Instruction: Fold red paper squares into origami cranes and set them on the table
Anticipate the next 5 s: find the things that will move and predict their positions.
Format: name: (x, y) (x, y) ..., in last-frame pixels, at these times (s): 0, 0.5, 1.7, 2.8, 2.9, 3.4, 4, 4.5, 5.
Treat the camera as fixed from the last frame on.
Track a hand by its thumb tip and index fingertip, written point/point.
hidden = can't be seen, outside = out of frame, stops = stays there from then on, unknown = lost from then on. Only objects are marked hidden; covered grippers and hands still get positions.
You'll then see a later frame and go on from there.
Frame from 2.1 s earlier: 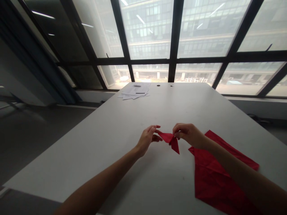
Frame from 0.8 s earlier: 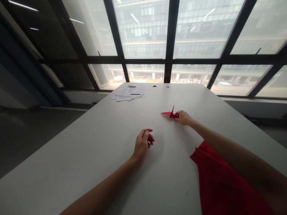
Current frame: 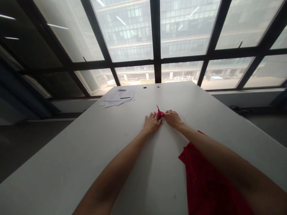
red paper square: (211, 181) (211, 181) (217, 180) (166, 166) (164, 165) (161, 154) (161, 152) (160, 150) (158, 148)
left hand: (162, 120)/(159, 113) (150, 115)/(152, 112) (186, 137)/(190, 136) (159, 170)/(158, 141) (157, 170)/(157, 142) (153, 155)/(154, 139) (153, 157)/(153, 138) (151, 153)/(152, 141) (146, 144)/(150, 143)
right hand: (165, 116)/(164, 117) (165, 114)/(165, 111) (205, 137)/(198, 133) (168, 146)/(162, 142) (166, 147)/(160, 143) (166, 150)/(162, 141) (167, 149)/(162, 140) (169, 145)/(165, 144) (171, 141)/(168, 139)

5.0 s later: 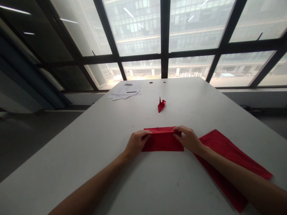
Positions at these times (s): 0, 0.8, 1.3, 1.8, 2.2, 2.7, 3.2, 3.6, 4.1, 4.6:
red paper square: (162, 139) (164, 135) (165, 142) (162, 146) (161, 146) (161, 146) (160, 145) (161, 145) (161, 145) (159, 143)
left hand: (151, 135)/(154, 134) (151, 135)/(154, 135) (160, 146)/(161, 144) (155, 143)/(160, 135) (154, 145)/(159, 137) (153, 141)/(157, 140) (151, 140)/(155, 137) (154, 140)/(157, 139) (152, 137)/(155, 138) (149, 133)/(152, 134)
right hand: (175, 134)/(173, 132) (176, 131)/(174, 125) (173, 136)/(168, 129) (169, 144)/(167, 141) (169, 146)/(164, 141) (169, 143)/(166, 144) (170, 141)/(166, 142) (169, 141)/(169, 145) (170, 142)/(171, 145) (171, 140)/(171, 142)

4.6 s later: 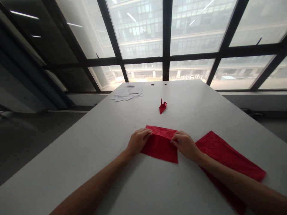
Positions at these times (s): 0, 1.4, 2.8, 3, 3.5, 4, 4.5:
red paper square: (161, 143) (165, 153) (168, 152) (166, 153) (166, 150) (161, 144) (163, 143)
left hand: (151, 133)/(153, 135) (160, 146)/(158, 141) (163, 155)/(169, 145) (164, 159)/(166, 141) (161, 160)/(168, 146) (160, 156)/(163, 139) (161, 155)/(161, 150)
right hand: (172, 141)/(172, 143) (172, 146)/(170, 135) (171, 142)/(166, 134) (169, 148)/(162, 137) (170, 149)/(166, 135) (168, 157)/(163, 149) (169, 154)/(166, 150)

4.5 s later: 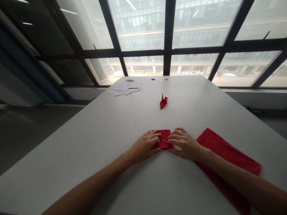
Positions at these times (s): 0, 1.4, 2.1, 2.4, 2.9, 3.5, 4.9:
left hand: (162, 151)/(162, 146) (166, 162)/(166, 138) (164, 151)/(164, 138) (160, 146)/(162, 136) (158, 142)/(157, 129) (159, 143)/(159, 131) (160, 145)/(163, 140)
right hand: (170, 149)/(167, 146) (167, 148)/(162, 138) (164, 151)/(164, 143) (165, 154)/(163, 146) (165, 153)/(163, 146) (165, 152)/(163, 146) (170, 140)/(167, 141)

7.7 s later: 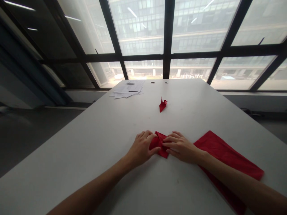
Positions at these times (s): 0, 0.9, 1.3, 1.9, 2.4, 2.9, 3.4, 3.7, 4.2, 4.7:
left hand: (160, 149)/(158, 138) (157, 141)/(157, 145) (159, 150)/(163, 147) (158, 144)/(158, 139) (157, 143)/(155, 141) (157, 142)/(155, 144) (157, 142)/(156, 144) (158, 143)/(156, 144) (157, 140)/(156, 143) (154, 136)/(155, 138)
right hand: (167, 151)/(161, 146) (172, 138)/(168, 134) (169, 142)/(169, 142) (168, 146)/(166, 145) (166, 149)/(160, 151) (164, 157)/(163, 152) (165, 157)/(162, 152) (164, 156)/(162, 151) (165, 157)/(161, 150) (164, 152)/(162, 150)

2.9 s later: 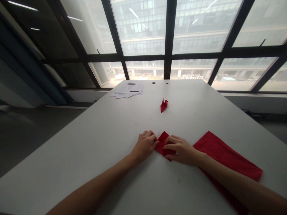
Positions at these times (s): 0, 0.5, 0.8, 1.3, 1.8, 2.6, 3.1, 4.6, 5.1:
red paper square: (163, 145) (163, 145) (163, 145) (164, 145) (164, 146) (164, 147) (169, 149) (167, 145) (164, 146)
left hand: (158, 142)/(157, 143) (159, 142)/(157, 143) (159, 143)/(157, 144) (158, 140)/(158, 143) (156, 136)/(157, 138) (156, 136)/(155, 139) (164, 148)/(167, 149) (162, 143)/(166, 149) (157, 136)/(163, 140)
right hand: (166, 157)/(164, 152) (166, 157)/(164, 152) (165, 156)/(163, 151) (166, 157)/(162, 149) (165, 152)/(164, 150) (169, 147)/(169, 145) (170, 141)/(169, 129) (179, 133)/(175, 130) (177, 144)/(168, 147)

